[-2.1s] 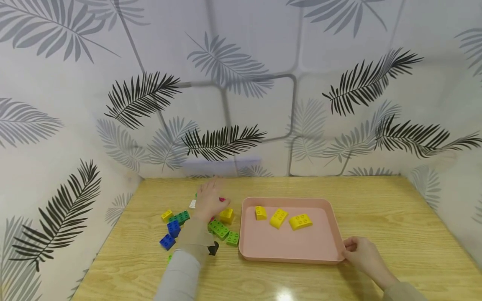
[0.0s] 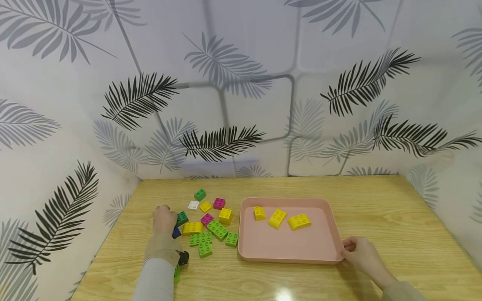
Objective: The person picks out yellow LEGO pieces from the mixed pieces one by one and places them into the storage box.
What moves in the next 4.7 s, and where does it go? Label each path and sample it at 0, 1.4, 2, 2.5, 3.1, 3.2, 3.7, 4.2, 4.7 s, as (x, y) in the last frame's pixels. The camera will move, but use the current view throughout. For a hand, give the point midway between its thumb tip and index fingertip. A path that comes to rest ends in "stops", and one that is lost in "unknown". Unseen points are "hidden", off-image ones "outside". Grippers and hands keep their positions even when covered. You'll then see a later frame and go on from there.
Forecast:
small yellow square brick: hidden (228, 181) (264, 182) (295, 195) (315, 210) (317, 212) (323, 223) (323, 229) (323, 229)
left hand: (178, 206) (232, 175) (264, 176) (294, 190) (315, 205) (316, 208) (321, 220) (322, 225) (322, 225)

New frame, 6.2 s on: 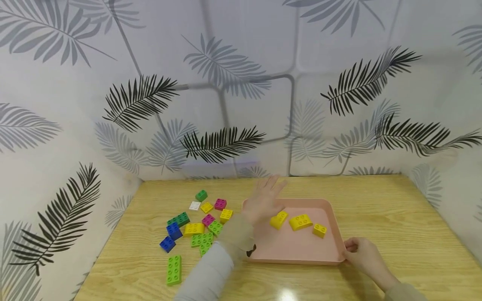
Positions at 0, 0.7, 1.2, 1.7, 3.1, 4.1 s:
long yellow curved brick: (194, 229) (194, 229) (194, 229) (194, 229) (198, 228) (217, 206)
left hand: (283, 189) (240, 188) (219, 199) (208, 214) (205, 223) (223, 201)

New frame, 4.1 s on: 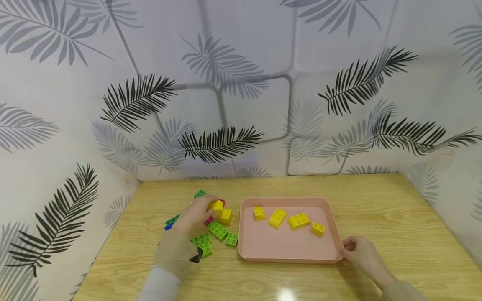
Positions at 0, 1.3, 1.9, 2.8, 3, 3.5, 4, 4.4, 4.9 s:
long yellow curved brick: (215, 206) (265, 216) (268, 232) (268, 234) (268, 234) (264, 234) stops
left hand: (221, 201) (267, 212) (271, 227) (270, 227) (270, 228) (273, 219) (260, 201) (245, 199) (237, 208)

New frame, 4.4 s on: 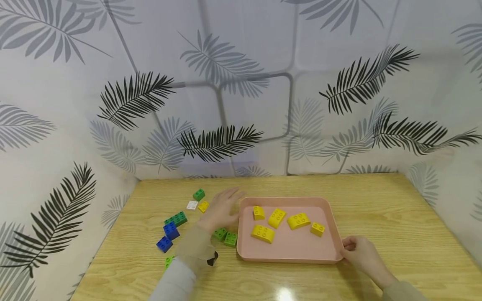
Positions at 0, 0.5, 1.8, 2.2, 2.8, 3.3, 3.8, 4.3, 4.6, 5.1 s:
tall yellow square brick: (227, 214) (228, 214) (228, 215) (228, 210) (240, 203) (262, 206) (283, 215) (290, 230) (290, 233) (289, 237)
left hand: (245, 198) (236, 208) (233, 208) (232, 203) (244, 197) (265, 202) (282, 210) (290, 223) (290, 227) (289, 229)

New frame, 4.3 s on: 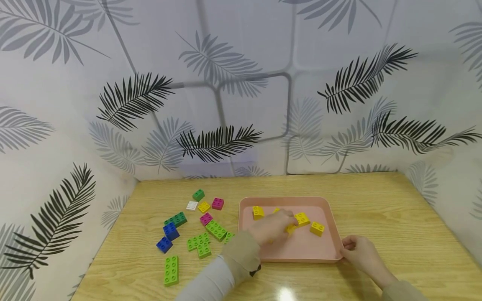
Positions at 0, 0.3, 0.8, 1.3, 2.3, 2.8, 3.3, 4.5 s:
left hand: (290, 223) (290, 226) (288, 229) (289, 230) (264, 190) (234, 186) (218, 195) (214, 201)

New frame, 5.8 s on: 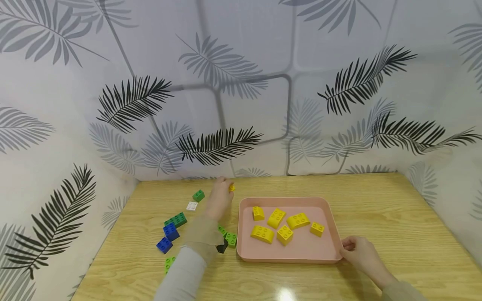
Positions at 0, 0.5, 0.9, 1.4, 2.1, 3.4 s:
flat yellow square piece: (231, 187) (257, 186) (280, 195) (303, 212) (307, 232) (306, 243)
left hand: (235, 184) (259, 184) (281, 191) (302, 209) (309, 225) (303, 238)

